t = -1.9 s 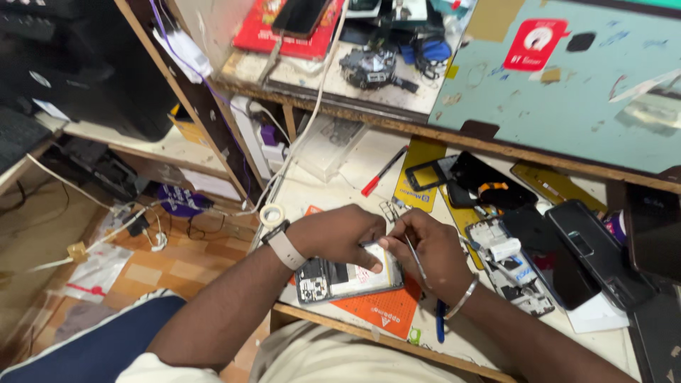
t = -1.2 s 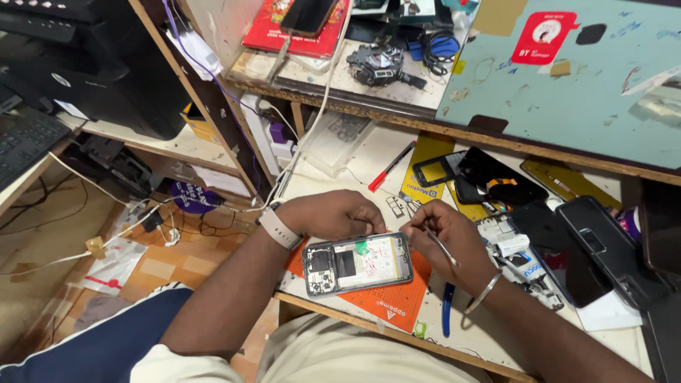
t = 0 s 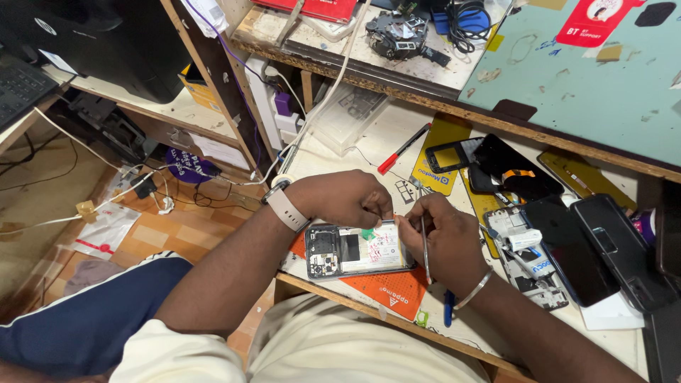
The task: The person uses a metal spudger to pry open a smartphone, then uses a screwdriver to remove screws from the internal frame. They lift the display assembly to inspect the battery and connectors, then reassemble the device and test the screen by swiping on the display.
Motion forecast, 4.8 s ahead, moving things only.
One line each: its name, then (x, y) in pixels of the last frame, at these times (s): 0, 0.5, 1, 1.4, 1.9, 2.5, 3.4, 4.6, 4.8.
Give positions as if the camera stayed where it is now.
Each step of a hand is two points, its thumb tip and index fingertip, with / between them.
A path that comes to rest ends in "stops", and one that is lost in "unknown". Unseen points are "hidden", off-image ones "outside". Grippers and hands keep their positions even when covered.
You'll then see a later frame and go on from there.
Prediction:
smartphone with open back and printed screen film: (360, 249) (360, 249) (360, 249) (362, 248) (359, 249) (352, 182) (375, 231) (375, 238) (378, 236)
thin metal spudger: (426, 251) (425, 251) (425, 251) (447, 242) (467, 229) (496, 226) (477, 235) (461, 228) (472, 228)
left hand: (374, 226)/(383, 219) (374, 226)/(384, 220) (374, 225)/(385, 218) (374, 226)/(384, 218) (377, 237)/(382, 224) (365, 141)/(370, 144) (402, 218)/(406, 209) (401, 214)/(400, 214) (380, 220)/(383, 217)
right hand: (400, 221)/(416, 218) (408, 220)/(416, 216) (408, 221)/(416, 216) (420, 211)/(432, 206) (440, 194)/(452, 193) (465, 201)/(457, 199) (434, 229)/(440, 221) (427, 220)/(431, 214) (434, 220)/(437, 215)

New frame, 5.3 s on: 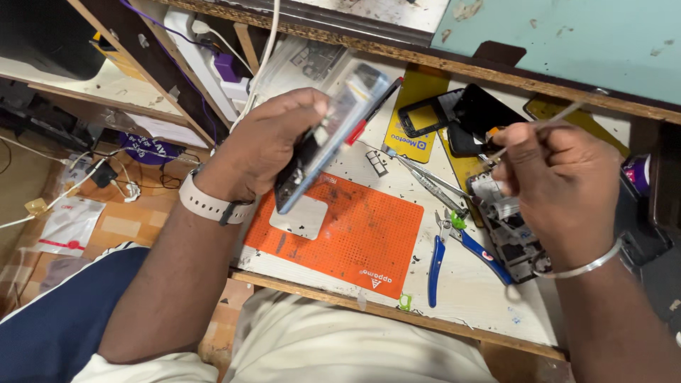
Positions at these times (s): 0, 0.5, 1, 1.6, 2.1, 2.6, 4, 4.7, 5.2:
smartphone with open back and printed screen film: (332, 138) (338, 161) (367, 209) (383, 184) (379, 219) (370, 217) (410, 156) (406, 158) (408, 161)
left hand: (322, 103)/(339, 119) (353, 125)/(370, 174) (387, 186)/(389, 217) (378, 176)/(375, 167) (386, 174)/(356, 187) (375, 147)/(367, 161) (365, 162)/(391, 129) (372, 176)/(386, 163) (377, 178)/(393, 164)
right hand: (512, 125)/(499, 142) (434, 170)/(457, 158) (416, 208)/(417, 190) (436, 184)/(431, 167) (390, 254)/(399, 175) (382, 258)/(388, 191) (441, 174)/(401, 174) (430, 173)/(403, 170) (403, 187)/(402, 173)

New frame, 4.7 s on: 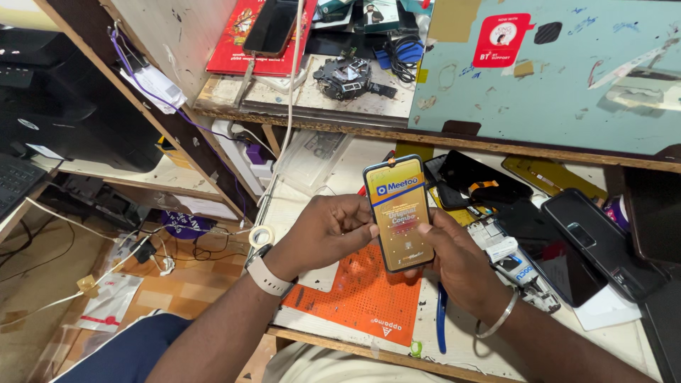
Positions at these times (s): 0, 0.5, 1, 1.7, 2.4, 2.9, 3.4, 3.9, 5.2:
smartphone with open back and printed screen film: (401, 214) (403, 216) (400, 212) (398, 211) (379, 229) (379, 227) (380, 223) (401, 211) (409, 200)
left hand: (373, 230)/(384, 219) (378, 232)/(390, 219) (373, 229)/(383, 217) (376, 223)/(381, 203) (368, 207)/(362, 191) (366, 213)/(360, 184) (365, 216)/(365, 177) (383, 224)/(402, 197) (384, 252)/(389, 202)
right hand: (423, 225)/(401, 225) (402, 239)/(402, 227) (435, 217)/(404, 224) (412, 234)/(393, 226) (381, 264)/(378, 243) (384, 265)/(379, 245) (398, 263)/(383, 237) (425, 220)/(397, 219) (438, 207)/(402, 207)

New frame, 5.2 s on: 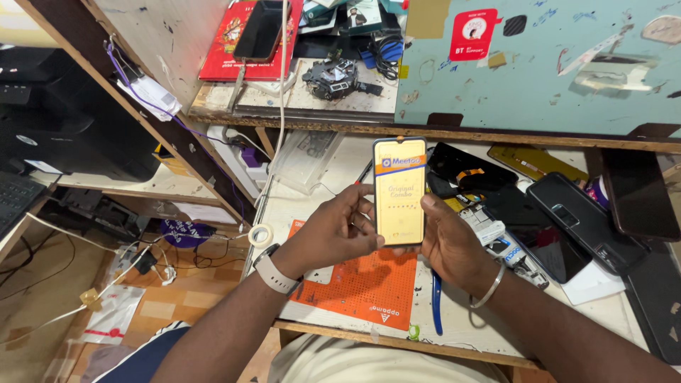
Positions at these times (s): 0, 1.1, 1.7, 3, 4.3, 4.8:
left hand: (379, 243)/(381, 195) (382, 246)/(376, 169) (378, 244)/(370, 166) (373, 238)/(382, 180) stops
right hand: (428, 197)/(394, 199) (403, 245)/(407, 171) (404, 245)/(405, 178) (415, 241)/(402, 196) (412, 213)/(400, 207) (418, 204)/(398, 207)

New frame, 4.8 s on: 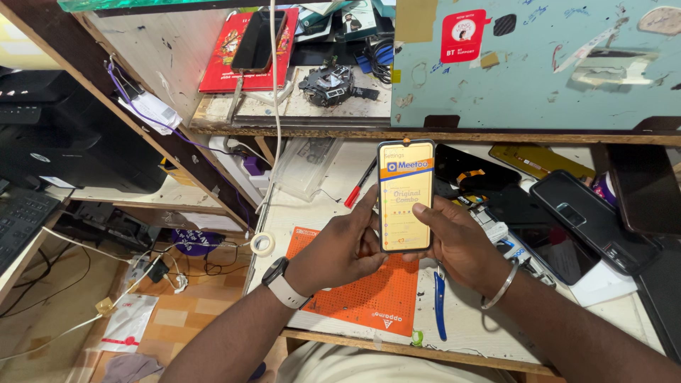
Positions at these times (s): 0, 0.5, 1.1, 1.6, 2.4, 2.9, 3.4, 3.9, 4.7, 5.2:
right hand: (418, 208)/(399, 210) (410, 227)/(399, 214) (413, 217)/(398, 214) (419, 208)/(397, 213) (409, 226)/(400, 214) (420, 207)/(398, 213) (445, 195)/(397, 205) (447, 199)/(401, 196) (446, 199)/(405, 181) (434, 200)/(407, 194)

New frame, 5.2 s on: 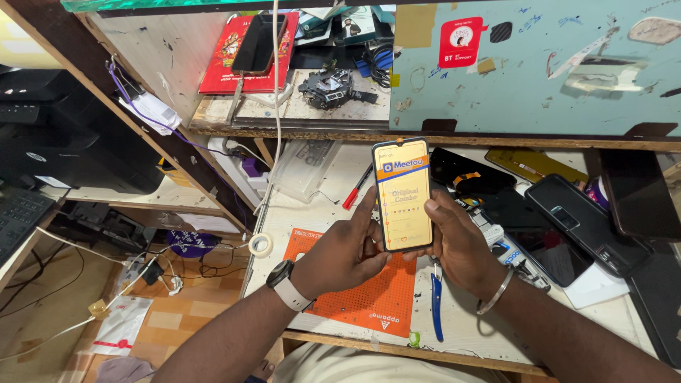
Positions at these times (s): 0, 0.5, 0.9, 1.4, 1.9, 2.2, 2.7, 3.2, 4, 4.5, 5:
right hand: (431, 202)/(404, 197) (411, 228)/(405, 202) (413, 232)/(406, 204) (424, 209)/(400, 204) (413, 226)/(401, 211) (423, 208)/(401, 207) (416, 214)/(400, 211) (410, 215)/(399, 211) (437, 200)/(402, 205) (418, 207)/(400, 211) (405, 245)/(407, 181)

